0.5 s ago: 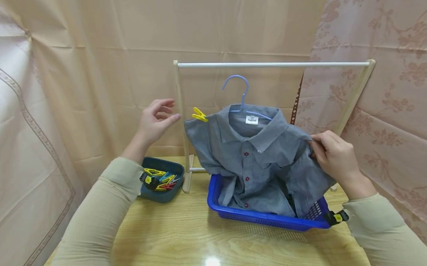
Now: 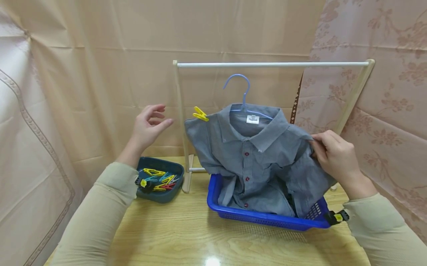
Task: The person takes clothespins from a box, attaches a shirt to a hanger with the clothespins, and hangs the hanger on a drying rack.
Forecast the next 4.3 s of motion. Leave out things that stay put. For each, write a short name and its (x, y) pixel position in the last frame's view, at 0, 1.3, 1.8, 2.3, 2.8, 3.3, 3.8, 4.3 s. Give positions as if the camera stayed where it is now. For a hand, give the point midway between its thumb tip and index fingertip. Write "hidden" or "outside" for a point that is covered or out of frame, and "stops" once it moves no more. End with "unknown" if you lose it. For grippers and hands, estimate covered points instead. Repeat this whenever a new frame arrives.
left hand: (170, 114) (165, 133) (166, 141) (170, 152) (171, 161) (170, 168) (168, 174) (167, 181)

